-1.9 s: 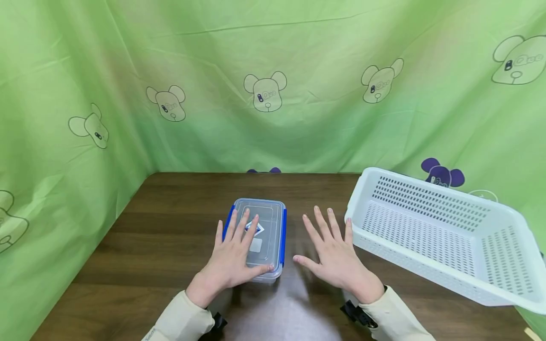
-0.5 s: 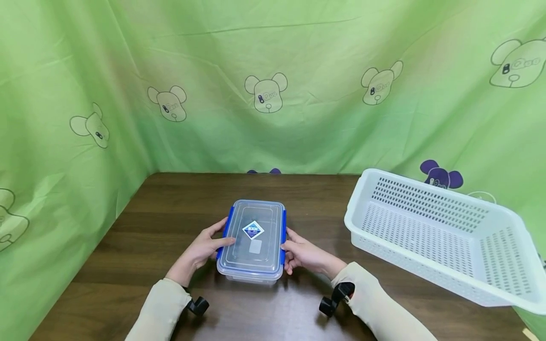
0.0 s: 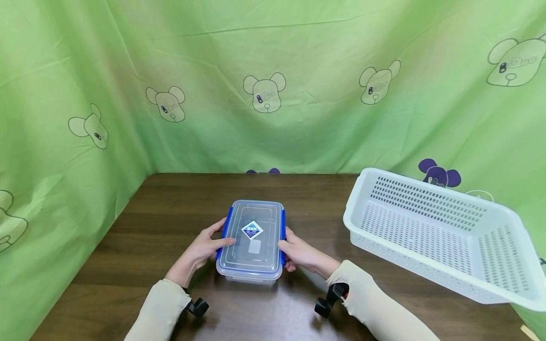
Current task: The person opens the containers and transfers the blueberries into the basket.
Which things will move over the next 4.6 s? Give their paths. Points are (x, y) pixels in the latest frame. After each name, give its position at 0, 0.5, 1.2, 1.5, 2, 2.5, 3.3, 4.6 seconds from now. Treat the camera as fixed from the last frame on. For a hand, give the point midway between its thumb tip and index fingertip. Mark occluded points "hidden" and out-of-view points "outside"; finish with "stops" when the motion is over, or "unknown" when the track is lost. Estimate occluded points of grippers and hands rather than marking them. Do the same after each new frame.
left hand: (246, 229) (246, 229) (245, 229) (242, 230) (239, 232) (239, 231) (240, 231) (230, 235)
right hand: (292, 238) (292, 241) (299, 241) (303, 241) (292, 235) (291, 234) (291, 235) (297, 237)

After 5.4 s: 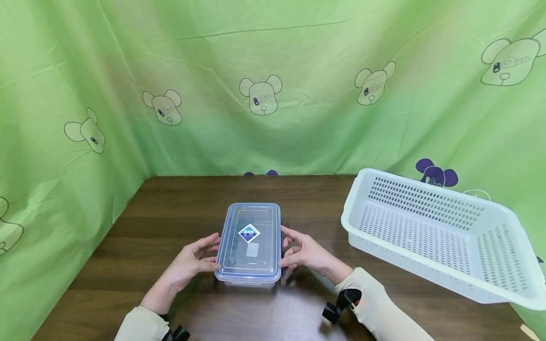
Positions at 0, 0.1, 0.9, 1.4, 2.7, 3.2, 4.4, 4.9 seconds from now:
clear plastic lid with diamond sticker: (249, 241) (249, 239) (225, 234) (184, 244) (160, 281) stops
left hand: (234, 250) (234, 248) (207, 246) (162, 259) (143, 278) (167, 258) (231, 255) (232, 255)
right hand: (294, 245) (293, 243) (271, 236) (230, 245) (199, 293) (210, 275) (277, 222) (266, 215)

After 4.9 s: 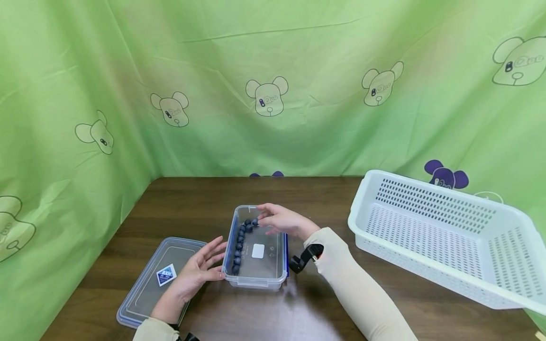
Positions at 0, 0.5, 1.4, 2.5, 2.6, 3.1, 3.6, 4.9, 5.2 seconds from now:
blueberry: (249, 228) (249, 228) (248, 229) (256, 213) (258, 212) (279, 201) (312, 185) (380, 195) (381, 213)
right hand: (272, 216) (266, 222) (262, 231) (270, 212) (272, 211) (293, 199) (328, 184) (397, 193) (396, 211)

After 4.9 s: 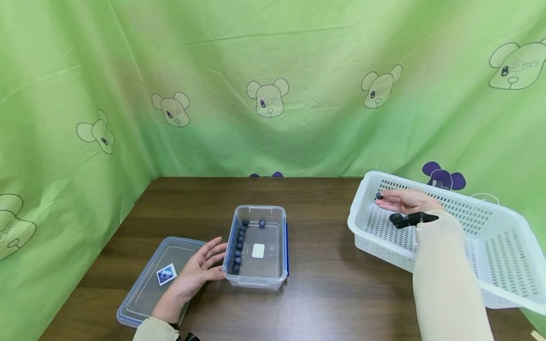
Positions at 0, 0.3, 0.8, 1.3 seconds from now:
blueberry: (379, 196) (381, 213) (380, 220) (380, 220)
right hand: (396, 194) (394, 212) (396, 215) unknown

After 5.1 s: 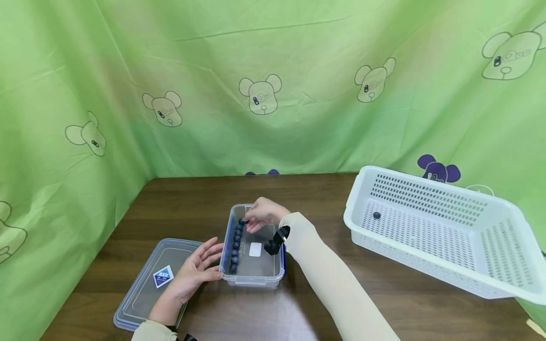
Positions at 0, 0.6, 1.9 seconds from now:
blueberry: (246, 220) (260, 204) hidden
right hand: (260, 222) (274, 204) unknown

